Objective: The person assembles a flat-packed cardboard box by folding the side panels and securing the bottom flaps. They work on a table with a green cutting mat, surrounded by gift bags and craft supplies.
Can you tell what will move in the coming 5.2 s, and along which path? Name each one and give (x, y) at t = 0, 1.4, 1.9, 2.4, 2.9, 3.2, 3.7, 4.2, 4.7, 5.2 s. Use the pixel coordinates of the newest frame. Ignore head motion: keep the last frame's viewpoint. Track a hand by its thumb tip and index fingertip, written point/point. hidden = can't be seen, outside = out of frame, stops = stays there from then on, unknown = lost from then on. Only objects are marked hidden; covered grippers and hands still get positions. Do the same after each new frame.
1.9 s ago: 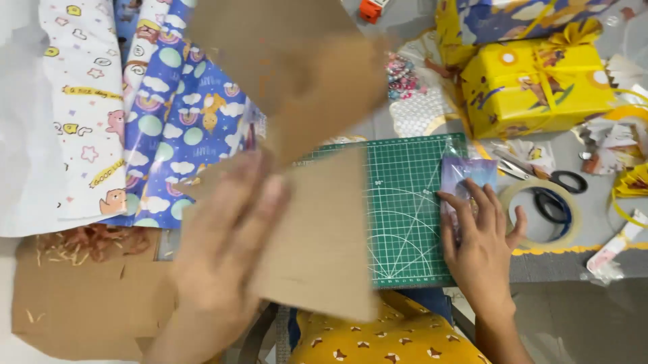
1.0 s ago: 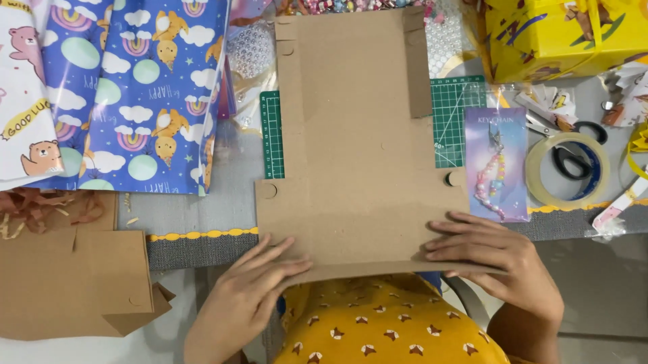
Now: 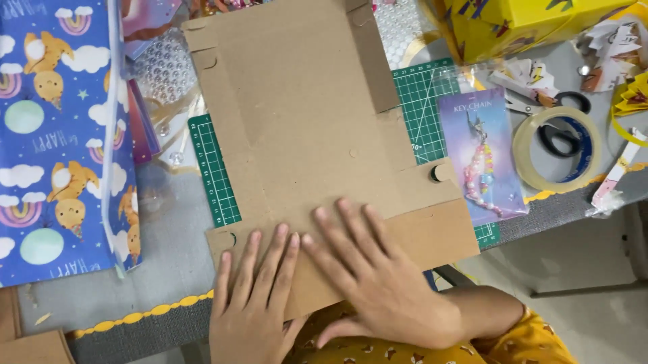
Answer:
brown cardboard box blank with wide end panel: (322, 157) (332, 209) (333, 209) (322, 186) (301, 183) (296, 182) (312, 185) (369, 152) (190, 93) outside
left hand: (324, 304)/(292, 236) (264, 244)/(228, 206) (339, 337)/(312, 243) (243, 233)/(276, 195) (345, 244)/(298, 177) (344, 242)/(297, 177) (338, 231)/(245, 189) (272, 261)/(185, 199) outside outside
right hand: (312, 349)/(309, 230) (420, 190)/(415, 160) (347, 265)/(326, 204) (355, 242)/(368, 187) (409, 237)/(403, 202) (438, 241)/(432, 225) (415, 206)/(437, 159) unknown

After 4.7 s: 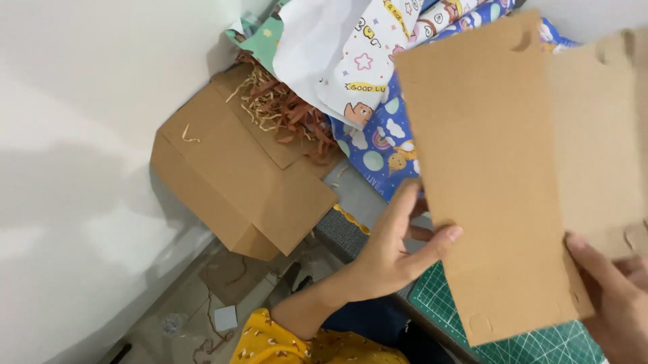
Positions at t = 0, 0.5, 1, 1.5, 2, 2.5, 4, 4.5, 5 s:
brown cardboard box blank with wide end panel: (526, 177) (388, 15) (440, 69) stops
brown cardboard box blank with round hole: hidden hidden hidden hidden hidden (216, 195) hidden hidden (546, 264)
left hand: (452, 231)/(451, 177) (235, 194)/(201, 171) (176, 202)/(167, 205) (176, 205)/(136, 188) (195, 205)/(168, 176) (207, 179)/(172, 164) unknown
right hand: (565, 266)/(562, 237) outside/(421, 10) (296, 160)/(285, 155) (286, 182)/(270, 154) (280, 168)/(264, 146) (256, 143)/(254, 135) (290, 147)/(271, 98) (439, 102)/(447, 68) outside

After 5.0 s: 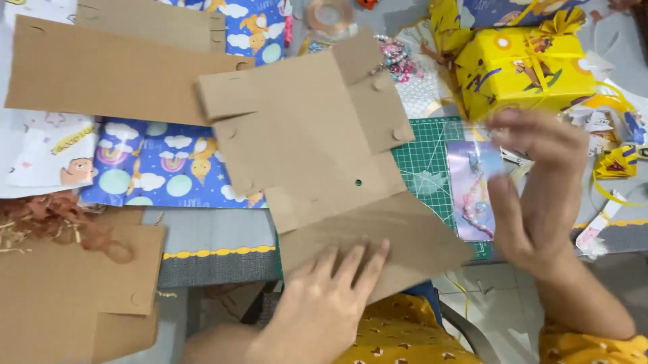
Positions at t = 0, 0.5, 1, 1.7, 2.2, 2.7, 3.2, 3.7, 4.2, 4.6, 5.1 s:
brown cardboard box blank with wide end panel: (132, 63) (132, 63) (139, 57) outside (109, 61) hidden hidden hidden hidden hidden hidden
brown cardboard box blank with round hole: (329, 172) (360, 190) (365, 191) (365, 180) (355, 185) (361, 224) (366, 209) (357, 208) (365, 219) (353, 243) (326, 217)
left hand: (350, 285)/(381, 239) (333, 295)/(335, 247) (189, 96)/(191, 62) (74, 62)/(86, 68) (275, 285)/(299, 218) (309, 286)/(327, 278) (357, 285)/(325, 231) (373, 304)/(346, 226) (287, 272)/(315, 258) (269, 296)/(291, 284) (254, 260)/(230, 235)
right hand: (491, 177)/(489, 148) (442, 310)/(415, 295) (439, 318)/(416, 297) (421, 305)/(405, 288) (423, 298)/(406, 293) (463, 342)/(448, 315) (400, 210)/(412, 200) (360, 314)/(359, 223) (441, 286)/(400, 241) (440, 288)/(404, 272) (357, 310)/(338, 274)

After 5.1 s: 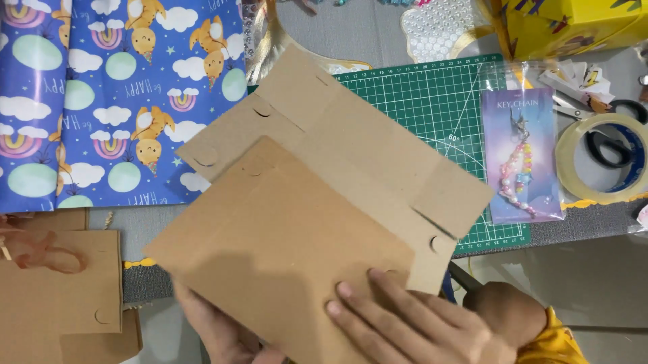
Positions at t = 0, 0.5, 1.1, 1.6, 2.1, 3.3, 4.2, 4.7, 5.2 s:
brown cardboard box blank with round hole: (319, 212) (353, 205) (334, 187) (333, 188) (332, 197) (341, 208) (348, 170) (346, 174) (349, 168)
left hand: (233, 266)/(201, 237) (274, 203)/(219, 153) (376, 240)/(347, 168) (370, 260)/(334, 183) (378, 279)/(378, 246) (329, 297)/(337, 246) (346, 286)/(331, 187) (355, 312)/(330, 195) (358, 276)/(343, 204)
right hand: (362, 346)/(336, 296) (438, 222)/(475, 164) (431, 314)/(405, 191) (333, 182)/(333, 112) (333, 105)/(330, 50) (334, 100)/(326, 58) (338, 232)/(340, 146) (320, 175)/(325, 86) (372, 285)/(357, 246)

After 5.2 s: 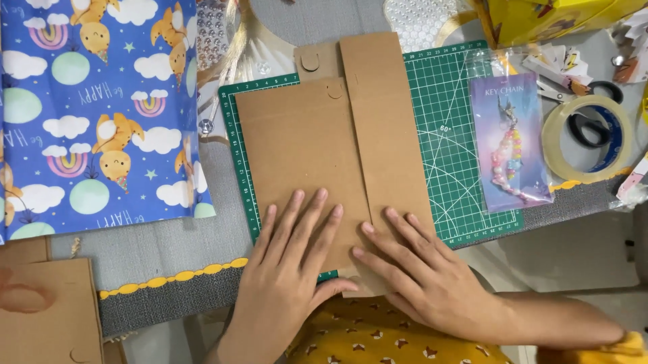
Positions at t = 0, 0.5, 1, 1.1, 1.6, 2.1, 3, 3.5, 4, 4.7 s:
brown cardboard box blank with round hole: (339, 167) (337, 166) (330, 164) (333, 163) (371, 158) (294, 171) (269, 184) (265, 188) stops
left hand: (358, 279)/(338, 207) (374, 260)/(366, 218) (378, 256)/(367, 223) (377, 256)/(374, 225) (416, 266)/(413, 251) (175, 287)/(198, 273) (339, 330)/(297, 280) (348, 224)/(321, 197) (421, 287)/(386, 222) (435, 282)/(409, 212)
right hand: (372, 287)/(355, 249) (379, 279)/(385, 259) (426, 271)/(406, 267) (457, 264)/(434, 267) (503, 211)/(490, 214) (488, 202)/(479, 198) (429, 272)/(407, 242) (417, 205)/(444, 146) (414, 204)/(441, 154) (477, 221)/(479, 210)

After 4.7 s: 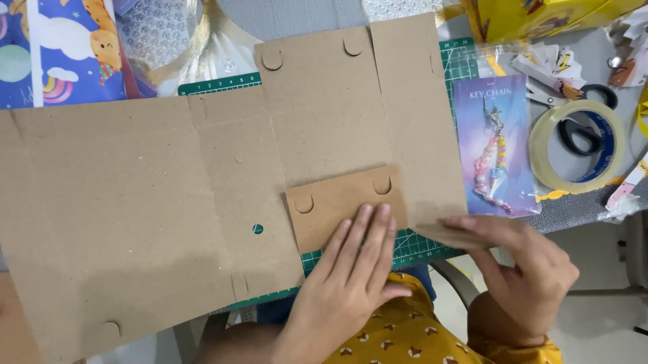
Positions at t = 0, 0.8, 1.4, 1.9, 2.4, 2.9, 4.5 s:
brown cardboard box blank with round hole: (238, 192) (243, 187) (238, 192) (273, 181) (278, 184) (272, 189) (259, 189)
left hand: (416, 293)/(390, 221) (414, 276)/(399, 222) (264, 293)/(268, 270) (297, 249)/(286, 236) (294, 306)/(253, 258) (221, 314)/(189, 287) (78, 335)/(96, 309)
right hand: (461, 232)/(463, 221) (437, 224)/(410, 188) (393, 253)/(380, 226) (359, 261)/(340, 239) (326, 293)/(307, 245) (328, 292)/(311, 241) (329, 290)/(311, 242)

